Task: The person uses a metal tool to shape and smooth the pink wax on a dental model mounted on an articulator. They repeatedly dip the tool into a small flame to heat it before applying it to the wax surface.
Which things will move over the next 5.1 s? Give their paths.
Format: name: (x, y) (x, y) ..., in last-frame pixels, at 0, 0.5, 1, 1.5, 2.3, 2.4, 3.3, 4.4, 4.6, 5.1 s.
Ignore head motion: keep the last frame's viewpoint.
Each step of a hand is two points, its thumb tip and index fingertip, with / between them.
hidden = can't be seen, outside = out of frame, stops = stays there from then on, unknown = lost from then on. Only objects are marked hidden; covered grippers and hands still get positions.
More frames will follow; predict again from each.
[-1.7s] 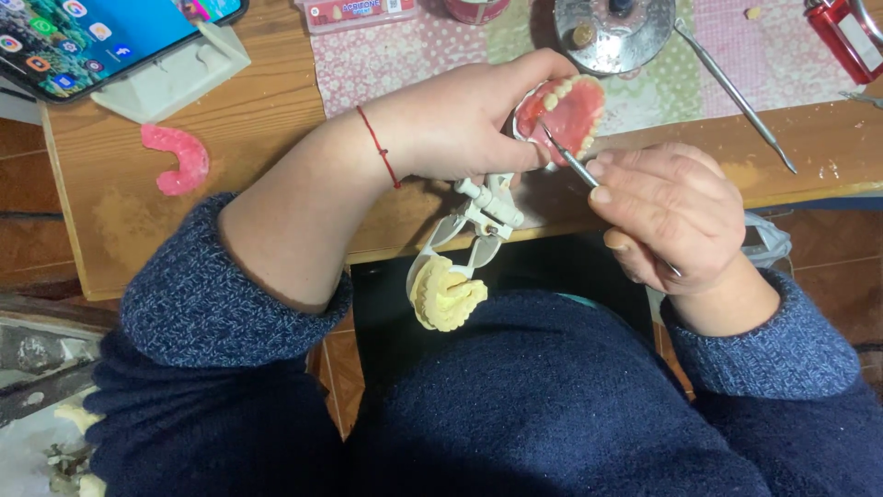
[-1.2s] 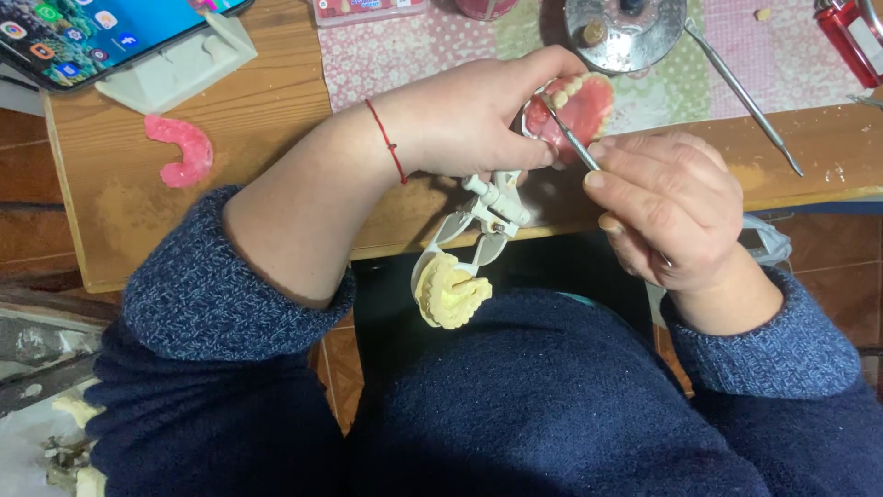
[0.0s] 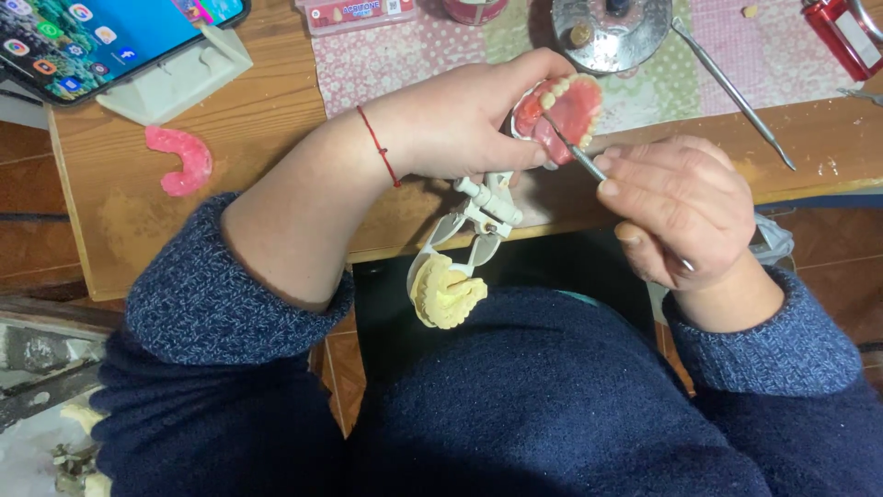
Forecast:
white articulator with pink wax denture and yellow cast: (497, 202) (500, 196) (503, 198) (500, 199) (500, 201) (496, 200) (496, 202) (470, 215) stops
metal wax spatula: (611, 186) outside outside (835, 58) (720, 73) stops
small artificial tooth: (749, 11) (749, 11) (749, 11) (749, 11) hidden hidden (670, 82) (535, 158) stops
left hand: (544, 159)/(579, 79) (543, 161)/(583, 75) (547, 162)/(589, 77) (547, 163)/(580, 76) (542, 165)/(582, 80) (544, 166)/(582, 79) (541, 167)/(580, 83) (536, 201)/(571, 160) (530, 203)/(570, 150) (529, 204)/(561, 155)
right hand: (606, 221)/(606, 188) outside/(861, 90) unknown

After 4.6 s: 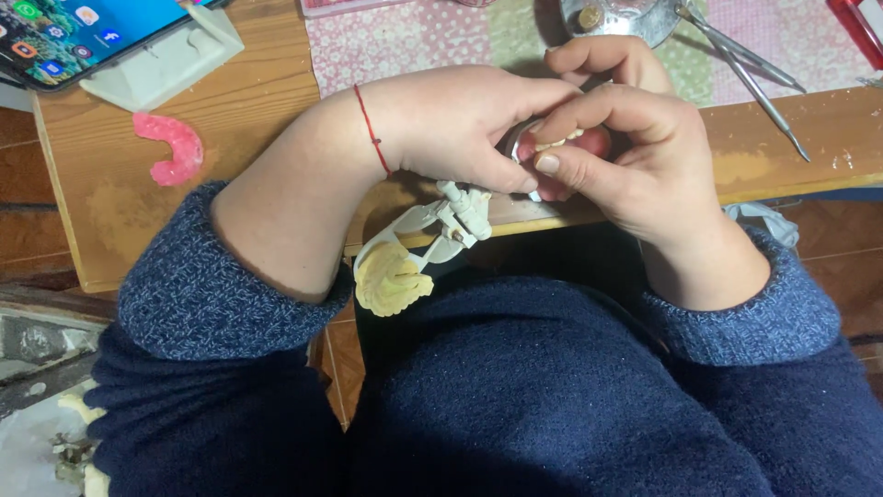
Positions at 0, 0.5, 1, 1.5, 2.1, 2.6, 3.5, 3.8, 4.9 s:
white articulator with pink wax denture and yellow cast: (473, 207) (471, 207) (468, 208) (470, 208) (469, 208) (469, 210) (515, 131) (527, 89) (609, 130)
left hand: (537, 193)/(579, 137) (536, 194)/(569, 142) (543, 203)/(582, 143) (538, 199)/(571, 150) (528, 199)/(549, 149) (527, 196)/(541, 152) (559, 71)/outside outside (526, 98)/(636, 42)
right hand: (540, 166)/(548, 138) (539, 169)/(548, 142) (541, 170)/(551, 158) (538, 175)/(546, 147) (539, 171)/(548, 151) (538, 169)/(542, 147) (566, 206)/(757, 59) (501, 189)/(660, 134) (577, 227)/(654, 55)

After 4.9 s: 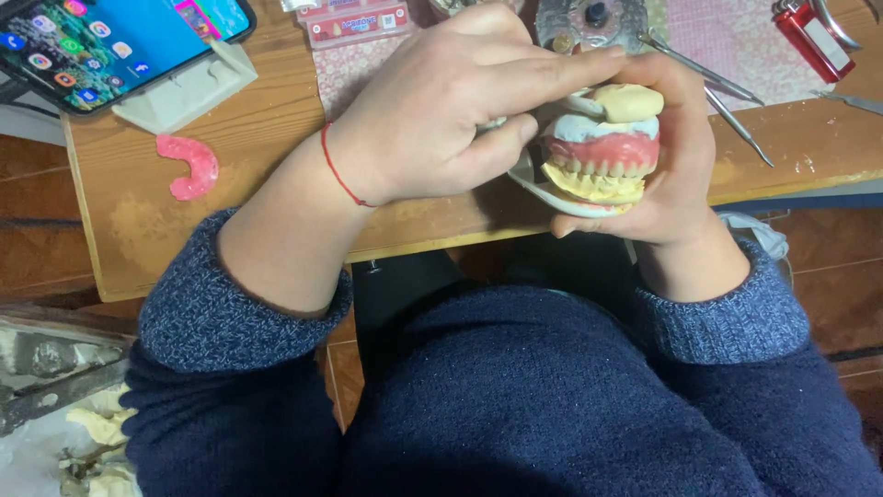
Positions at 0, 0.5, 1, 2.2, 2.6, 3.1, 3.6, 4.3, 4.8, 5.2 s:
white articulator with pink wax denture and yellow cast: (586, 145) (603, 134) (604, 136) (596, 142) (594, 140) (606, 134) (576, 130) (523, 69) (465, 82) (227, 86)
left hand: (509, 117)/(602, 67) (559, 137)/(615, 53) (560, 136)/(613, 59) (554, 147)/(597, 65) (553, 149)/(596, 66) (553, 201)/(610, 56) (524, 165)/(610, 63) (515, 175)/(488, 115) (495, 141)/(408, 59) (340, 163)/(138, 77)
right hand: (562, 235)/(625, 76) (564, 224)/(642, 63) (564, 226)/(650, 64) (557, 228)/(633, 67) (552, 224)/(630, 68) (568, 225)/(652, 54) (541, 203)/(616, 45) (508, 170)/(589, 51) (475, 250)/(525, 113) (413, 266)/(404, 163)

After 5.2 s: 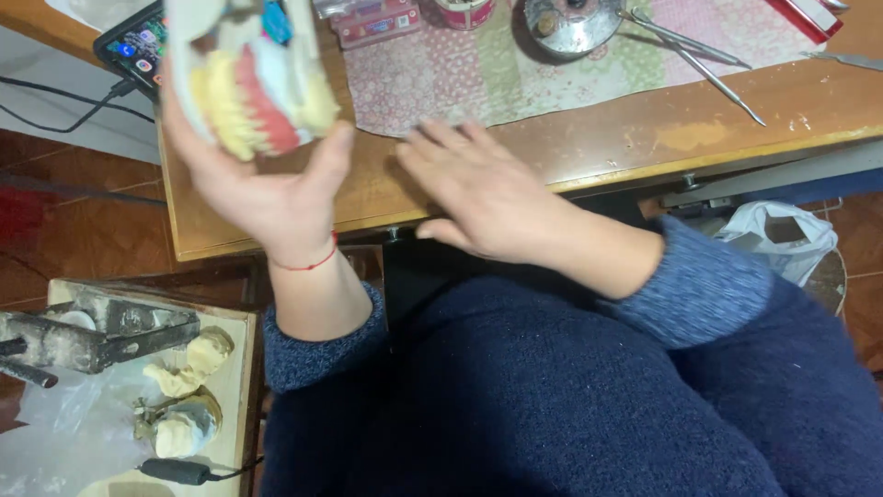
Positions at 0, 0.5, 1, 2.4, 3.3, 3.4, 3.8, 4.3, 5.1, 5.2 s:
white articulator with pink wax denture and yellow cast: (251, 72) (280, 57) (316, 59) (361, 30) (417, 50) (421, 52) (423, 52) (427, 51) stops
metal wax spatula: (686, 41) (686, 41) (686, 41) (686, 41) outside outside outside outside outside outside
left hand: (346, 135)/(186, 68) (357, 133)/(208, 58) (388, 136)/(258, 36) (412, 106)/(302, 9) (453, 108)/(365, 6) (462, 111)/(369, 9) (468, 115)/(373, 13) (466, 116)/(380, 21) (468, 117)/(389, 23) (466, 117)/(390, 24)
right hand: (419, 234)/(407, 139) (464, 171)/(514, 66) (826, 167)/outside outside (645, 7)/outside outside outside outside outside outside

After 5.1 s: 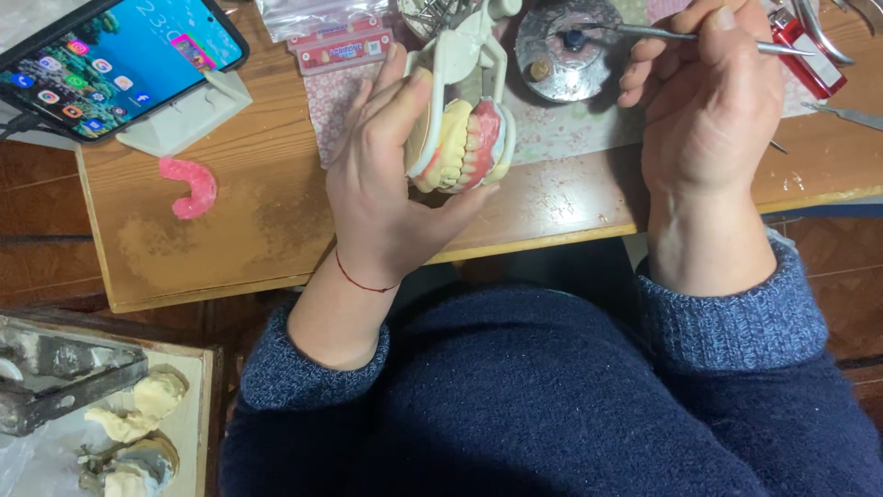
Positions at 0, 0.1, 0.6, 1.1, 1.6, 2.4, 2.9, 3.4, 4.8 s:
metal wax spatula: (697, 39) (705, 37) (775, 2) (671, 62) (604, 122) (646, 117) (709, 39) (700, 16) (716, 19)
right hand: (727, 25)/(689, 47) (734, 23)/(696, 44) outside/(681, 13) (739, 29)/(681, 60) (642, 111)/(615, 132) (673, 68)/(644, 122) (743, 6)/(684, 47) (744, 10)/(679, 14) (739, 24)/(669, 33)

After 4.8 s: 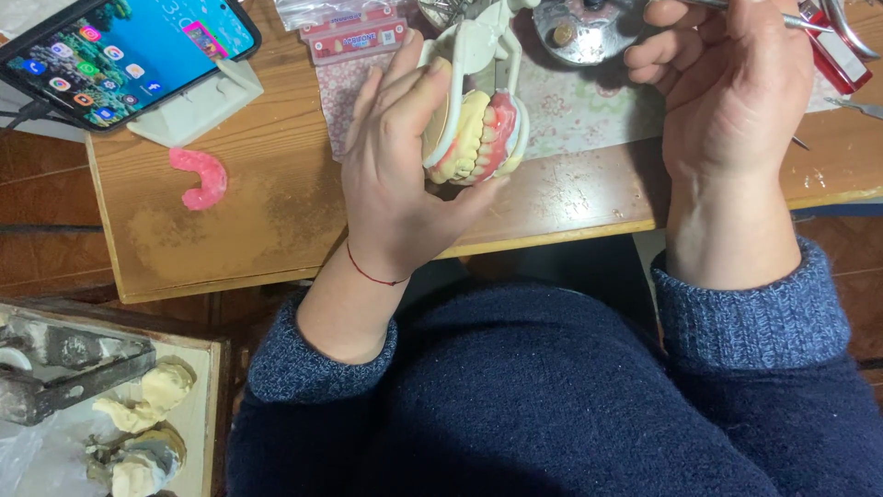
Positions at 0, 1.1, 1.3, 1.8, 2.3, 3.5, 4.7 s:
metal wax spatula: (738, 8) (784, 24) (783, 24) (691, 77) (613, 157) (618, 151) (627, 113)
left hand: (506, 162)/(441, 73) (499, 167)/(438, 71) (500, 169)/(436, 74) (505, 177)/(434, 80) (511, 185)/(435, 84) (507, 185)/(437, 83) (506, 180)/(431, 79)
right hand: (762, 12)/(689, 22) (759, 23)/(685, 32) (757, 23)/(683, 31) (732, 64)/(680, 69) (654, 155)/(613, 154) (665, 153)/(624, 145) (701, 82)/(641, 122)

